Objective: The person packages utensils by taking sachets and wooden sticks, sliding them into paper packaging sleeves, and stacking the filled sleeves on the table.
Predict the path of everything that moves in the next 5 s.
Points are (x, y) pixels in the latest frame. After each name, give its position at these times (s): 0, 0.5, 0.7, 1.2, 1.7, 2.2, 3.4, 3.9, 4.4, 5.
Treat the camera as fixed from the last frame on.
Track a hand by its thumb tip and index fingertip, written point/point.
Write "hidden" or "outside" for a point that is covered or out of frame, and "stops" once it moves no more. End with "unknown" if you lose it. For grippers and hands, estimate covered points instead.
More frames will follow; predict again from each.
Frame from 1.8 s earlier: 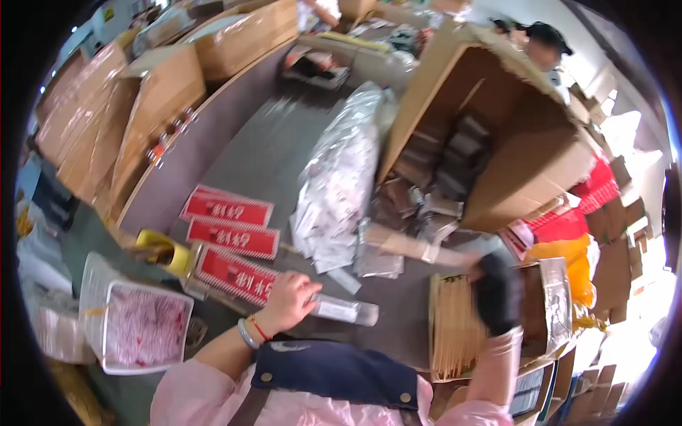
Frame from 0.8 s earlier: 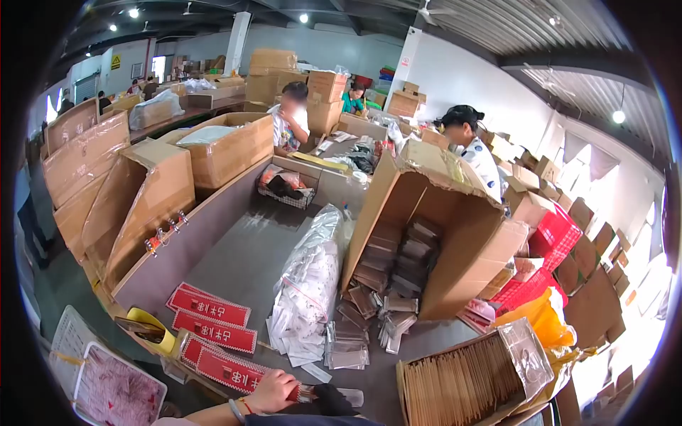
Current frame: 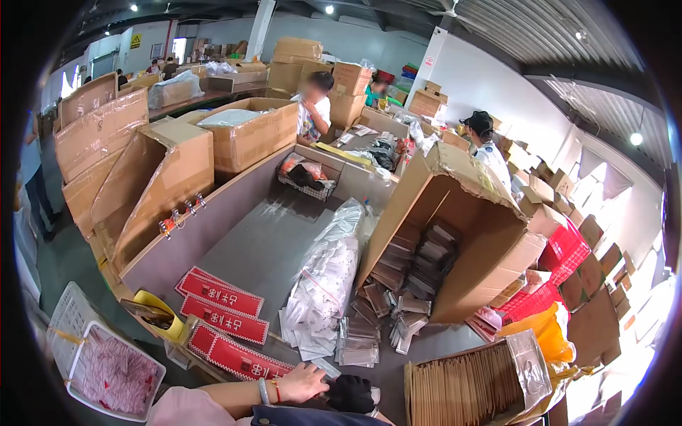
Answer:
flat metal guide blade: (357, 392) (356, 391) (351, 390) (331, 390) hidden hidden (343, 397) stops
red paper sleeve: (256, 364) (214, 309) stops
wooden chopsticks: hidden hidden hidden hidden hidden hidden hidden hidden (377, 374) (319, 390)
small utensil sachets: hidden hidden hidden hidden hidden hidden (351, 349) (360, 366) (327, 399) (318, 394)
left hand: (317, 391)/(321, 388) (285, 371)/(281, 355) (296, 383)/(281, 353) (295, 384)/(282, 351) (312, 349)/(309, 347) (312, 350)/(309, 349) (358, 359)/(361, 352) (354, 376)/(356, 366) (314, 400)/(323, 387) (301, 402)/(309, 380)
right hand: (327, 400)/(333, 385) (347, 403)/(357, 385) (342, 402)/(351, 384) (303, 402)/(314, 384) unknown

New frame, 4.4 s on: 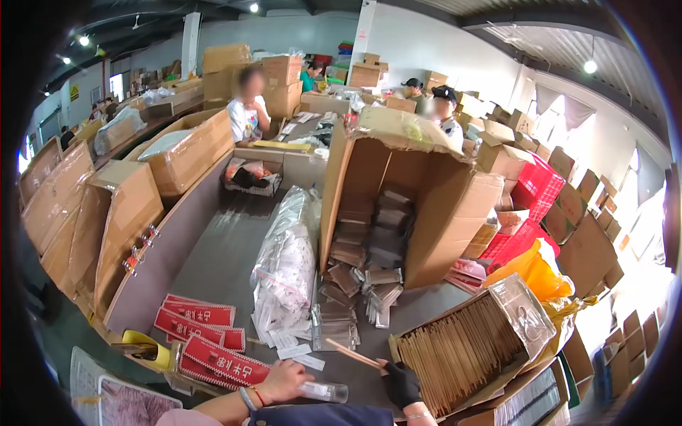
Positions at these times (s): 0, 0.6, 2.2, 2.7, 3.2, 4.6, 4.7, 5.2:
flat metal guide blade: (320, 392) (320, 392) hidden hidden hidden (339, 377) stops
red paper sleeve: (232, 365) (238, 377) (195, 317) stops
red paper sleeve: hidden hidden (200, 372) (200, 372) (200, 372) (225, 371) stops
wooden chopsticks: (357, 356) (308, 383) hidden hidden hidden hidden hidden hidden
left hand: (304, 395)/(309, 380) (292, 399)/(292, 376) unknown
right hand: (385, 371)/(384, 364) (330, 389)/(330, 383) unknown

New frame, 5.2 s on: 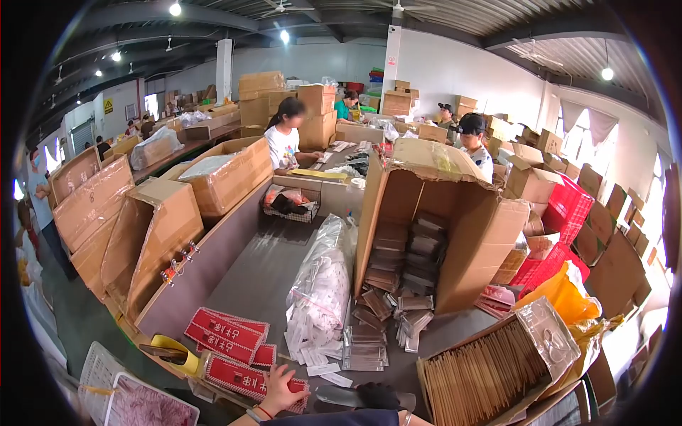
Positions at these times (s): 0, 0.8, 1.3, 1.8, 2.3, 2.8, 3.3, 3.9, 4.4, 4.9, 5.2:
flat metal guide blade: (362, 398) (357, 398) (323, 392) (336, 390) (336, 390) (336, 390) (336, 390) (336, 390) (336, 390) (359, 383) (359, 393)
red paper sleeve: (252, 383) (253, 383) (254, 383) (249, 382) (249, 382) (249, 382) (249, 382) (253, 384) (265, 389) (235, 344) (226, 331)
wooden chopsticks: hidden hidden hidden hidden hidden hidden hidden (347, 401) (332, 391) hidden hidden
small utensil sachets: hidden hidden hidden (307, 338) (336, 358) (354, 357) (371, 356) (327, 395) (330, 379) hidden hidden
left hand: (310, 396)/(294, 374) (309, 394)/(295, 374) (303, 390)/(293, 366) (309, 345)/(304, 339) (333, 361)/(331, 358) unknown
right hand: (353, 407)/(357, 385) (348, 410)/(351, 389) (317, 405)/(317, 381) (395, 388)/(407, 373) (476, 390)/(484, 385) unknown

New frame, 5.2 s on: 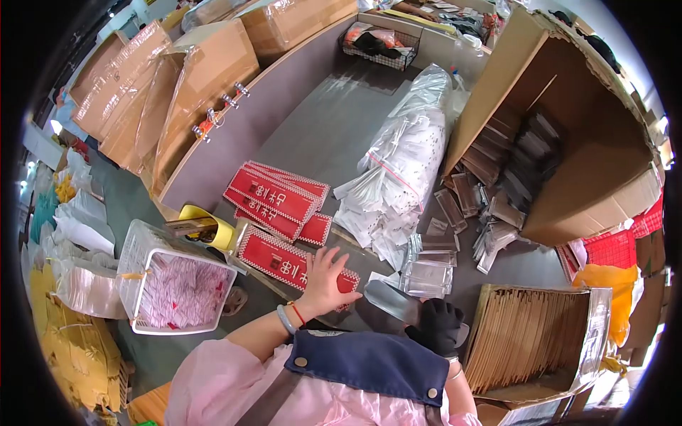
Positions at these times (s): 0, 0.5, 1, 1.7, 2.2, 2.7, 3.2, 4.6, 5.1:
flat metal guide blade: (413, 311) (379, 302) (389, 306) (389, 306) (389, 306) (389, 306) (389, 306) (404, 312) (407, 315)
red paper sleeve: (296, 267) (294, 270) (292, 269) (292, 269) (304, 272) (304, 272) (310, 274) (267, 204) (267, 204)
wooden chopsticks: hidden hidden hidden hidden (541, 327) (384, 302) hidden hidden hidden
small utensil sachets: hidden hidden (381, 236) (451, 243) (398, 310) (378, 307) (394, 284) hidden hidden
left hand: (358, 296)/(346, 256) (352, 282)/(348, 248) (371, 243)/(377, 236) (440, 255)/(443, 240) (382, 312)/(389, 301) (354, 315)/(368, 288) (382, 304)/(392, 287) unknown
right hand: (408, 328)/(423, 303) (369, 315)/(384, 287) (464, 318)/(482, 307) (512, 347)/(523, 345) (527, 353)/(536, 348) (405, 319)/(406, 306) (388, 313)/(408, 288) (403, 332)/(417, 306) (396, 332)/(409, 304)

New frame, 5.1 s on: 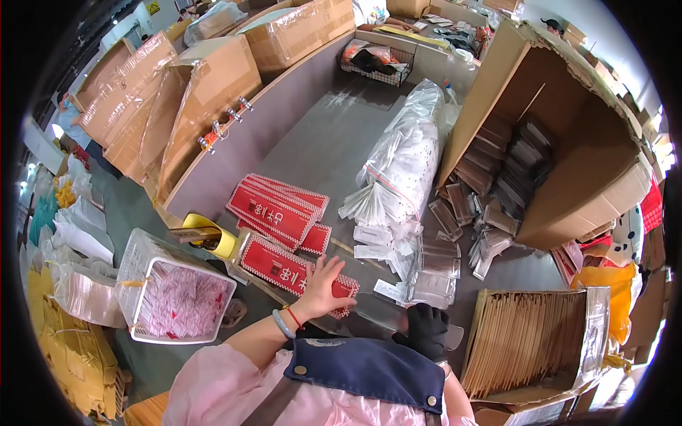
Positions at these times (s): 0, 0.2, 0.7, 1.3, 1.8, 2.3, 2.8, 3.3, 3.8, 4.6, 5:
flat metal guide blade: (405, 321) (400, 323) (378, 313) (388, 318) (388, 318) (388, 318) (388, 318) (388, 318) (424, 314) (415, 315) (413, 318)
red paper sleeve: (296, 275) (296, 277) (294, 281) (293, 288) (293, 288) (301, 286) (306, 285) (319, 292) (290, 227) (270, 227) (270, 227)
wooden chopsticks: hidden hidden hidden hidden hidden (512, 304) (381, 314) hidden hidden hidden hidden
small utensil sachets: hidden hidden hidden (426, 255) (448, 248) (389, 316) (378, 310) (392, 293) hidden hidden hidden
right hand: (395, 337)/(407, 309) (391, 338)/(402, 311) (358, 325)/(371, 299) (525, 353)/(527, 353) (523, 348)/(528, 347) (512, 337)/(514, 331) (397, 325)/(395, 315) (387, 321)/(405, 298) (415, 326)/(433, 312) (406, 329)/(424, 313) (404, 331)/(419, 319)

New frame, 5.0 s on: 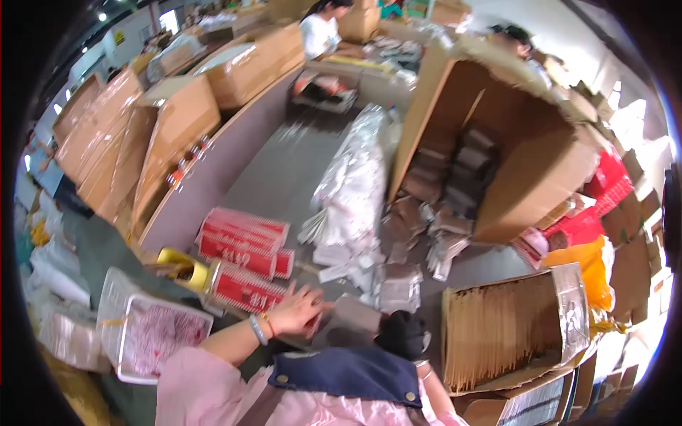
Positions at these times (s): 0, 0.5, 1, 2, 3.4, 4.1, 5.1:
flat metal guide blade: (382, 324) (375, 321) (355, 320) (373, 315) (373, 315) (373, 315) (369, 318)
red paper sleeve: (264, 297) (266, 298) (266, 297) (267, 298) (275, 304) (276, 306) (237, 239)
small utensil sachets: hidden hidden hidden (402, 271) (347, 324) (355, 302) hidden
left hand: (309, 334)/(330, 305) (324, 319)/(304, 284) (324, 321)/(304, 283) (392, 278)/(392, 268) (328, 336)/(335, 308) (341, 329)/(350, 306) (321, 319)/(303, 284)
right hand: (375, 336)/(386, 324) (372, 339)/(382, 315) (337, 339)/(346, 314) (498, 347)/(500, 347) (377, 331)/(372, 323) (341, 323)/(348, 315) (361, 342)/(373, 317)

